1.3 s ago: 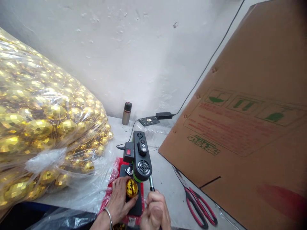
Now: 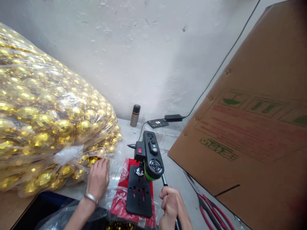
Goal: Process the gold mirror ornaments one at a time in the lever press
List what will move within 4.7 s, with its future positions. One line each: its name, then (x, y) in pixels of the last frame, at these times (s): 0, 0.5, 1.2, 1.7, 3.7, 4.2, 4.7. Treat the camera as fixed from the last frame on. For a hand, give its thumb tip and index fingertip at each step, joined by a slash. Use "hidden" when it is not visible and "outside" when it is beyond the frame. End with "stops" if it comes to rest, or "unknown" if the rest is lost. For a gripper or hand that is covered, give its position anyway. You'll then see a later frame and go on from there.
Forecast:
gold mirror ball ornament: hidden hidden (127, 184) (137, 190) (140, 190) stops
metal press lever with black grip: (168, 194) (168, 195) (176, 193) (176, 195) hidden hidden (165, 193)
left hand: (109, 172)/(113, 167) (112, 166)/(113, 161) (128, 181)/(127, 174) (139, 196)/(134, 182) (142, 196)/(141, 185) stops
right hand: (171, 193)/(161, 210) (170, 194)/(162, 212) (175, 182)/(166, 201) (176, 184)/(166, 205) unknown

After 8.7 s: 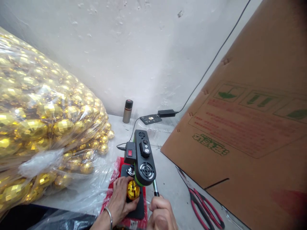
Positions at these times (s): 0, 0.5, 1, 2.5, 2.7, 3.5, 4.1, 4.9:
gold mirror ball ornament: hidden hidden hidden (106, 162) (105, 180) (119, 188) (132, 190) (132, 190)
metal press lever with black grip: hidden hidden (154, 197) hidden (164, 199) (170, 205) (168, 207) (158, 200)
left hand: (133, 197)/(133, 184) (133, 197)/(134, 182) (134, 197)/(134, 183) (111, 163)/(108, 157) (110, 178)/(102, 172) (122, 186)/(119, 177) (135, 195)/(132, 181) (136, 197)/(134, 183)

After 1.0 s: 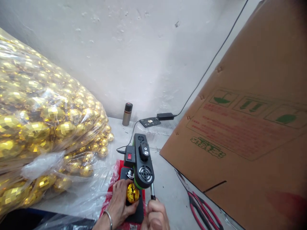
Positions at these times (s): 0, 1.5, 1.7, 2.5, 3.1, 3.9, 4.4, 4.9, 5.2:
gold mirror ball ornament: hidden (106, 166) (105, 184) (119, 192) (131, 194) (132, 194) stops
metal press lever with black grip: (153, 200) hidden (163, 201) (169, 206) (168, 209) (157, 203) stops
left hand: (133, 201)/(133, 187) (111, 167)/(108, 161) (110, 182)/(102, 175) (122, 190)/(118, 180) (134, 199)/(132, 185) (135, 201)/(134, 187) (135, 201)/(134, 186) stops

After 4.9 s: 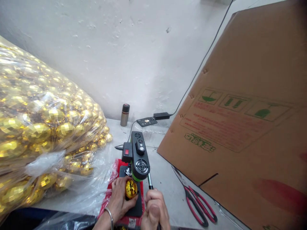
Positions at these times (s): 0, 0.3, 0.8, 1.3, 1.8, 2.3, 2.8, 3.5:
gold mirror ball ornament: hidden hidden hidden hidden hidden (100, 182) (123, 186) (125, 188)
metal press lever with black grip: (152, 192) (151, 193) (157, 196) (153, 192) (153, 193) (160, 191) (160, 194) (159, 195)
right hand: (155, 203)/(144, 213) (154, 204)/(143, 214) (157, 193)/(147, 207) (155, 191)/(146, 209) (155, 192)/(144, 205) (158, 180)/(150, 199) (158, 182)/(150, 198) (159, 185)/(150, 204)

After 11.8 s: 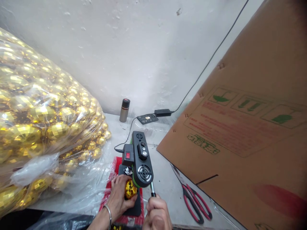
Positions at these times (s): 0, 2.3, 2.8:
gold mirror ball ornament: hidden (98, 167) (123, 189)
left hand: (131, 195)/(132, 182) (106, 165)/(101, 162) (125, 187)/(123, 179)

